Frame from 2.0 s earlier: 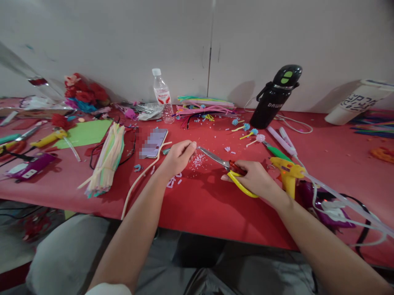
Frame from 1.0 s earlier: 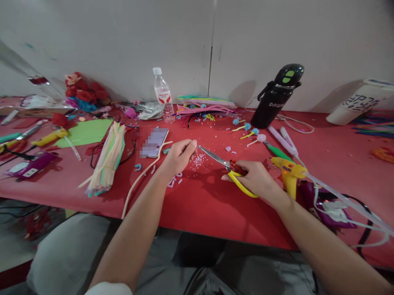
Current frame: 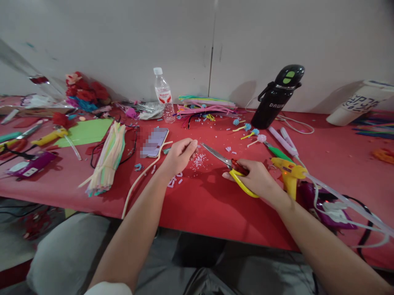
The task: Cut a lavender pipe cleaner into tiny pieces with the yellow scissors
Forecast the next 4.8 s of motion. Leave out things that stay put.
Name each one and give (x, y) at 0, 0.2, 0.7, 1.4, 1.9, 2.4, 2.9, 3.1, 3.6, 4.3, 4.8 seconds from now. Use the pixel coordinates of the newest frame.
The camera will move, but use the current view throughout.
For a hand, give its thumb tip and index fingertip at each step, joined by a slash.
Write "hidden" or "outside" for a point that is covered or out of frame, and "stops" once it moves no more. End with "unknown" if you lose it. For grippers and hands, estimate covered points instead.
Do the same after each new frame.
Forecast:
yellow-handled scissors: (231, 165) (231, 167) (231, 167) (231, 167) (231, 167) (231, 168) (233, 164) (233, 164) (245, 151) (247, 149) (239, 156)
small lavender pipe cleaner piece: (198, 144) (198, 144) (199, 145) (199, 145) (200, 146) (199, 146) (191, 149) (179, 161) hidden hidden hidden
small lavender pipe cleaner piece: hidden hidden hidden hidden hidden hidden hidden hidden hidden (228, 147) (203, 142)
left hand: (197, 142)/(196, 153) (198, 143)/(196, 153) (198, 144)/(196, 153) (198, 145)/(196, 153) (197, 146)/(197, 152) (197, 146)/(197, 152) (190, 149)/(187, 155) (180, 159)/(166, 166) (212, 156)/(212, 157) (227, 150)/(226, 150) (202, 145)/(201, 144)
right hand: (226, 176)/(243, 176) (226, 177)/(244, 177) (225, 177)/(243, 177) (226, 177)/(244, 177) (226, 177)/(246, 176) (226, 178)/(244, 177) (227, 175)/(246, 175) (227, 174)/(247, 175) (239, 159)/(256, 165) (238, 159)/(252, 163) (231, 165)/(247, 167)

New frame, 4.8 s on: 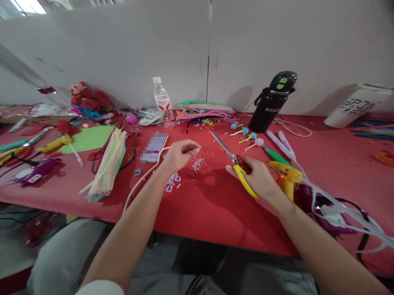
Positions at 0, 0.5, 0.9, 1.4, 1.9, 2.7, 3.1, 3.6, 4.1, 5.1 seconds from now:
yellow-handled scissors: (236, 161) (229, 170) (228, 169) (229, 170) (228, 172) (227, 171) (228, 174) (230, 166) (229, 168) (228, 169)
left hand: (199, 150)/(199, 149) (196, 146)/(194, 154) (196, 144)/(196, 156) (197, 144)/(196, 156) (197, 144)/(196, 157) (198, 143)/(198, 156) (198, 142)/(197, 156) (195, 146)/(193, 154) stops
right hand: (228, 170)/(243, 172) (224, 181)/(242, 180) (223, 180)/(241, 180) (223, 180)/(243, 180) (223, 180)/(241, 183) (223, 178)/(240, 183) (222, 177)/(240, 185) (225, 175)/(240, 176) (226, 177)/(241, 178) (224, 180)/(241, 180)

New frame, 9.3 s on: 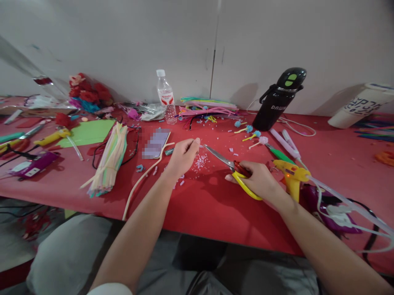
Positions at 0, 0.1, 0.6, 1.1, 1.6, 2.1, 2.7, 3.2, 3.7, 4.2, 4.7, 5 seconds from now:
left hand: (200, 140)/(195, 155) (199, 139)/(195, 155) (200, 140)/(195, 156) (197, 140)/(200, 146) (200, 142)/(199, 150) (201, 143)/(200, 151) (201, 143)/(200, 151) (201, 142)/(199, 151) (201, 143)/(199, 152) (200, 143)/(198, 154) stops

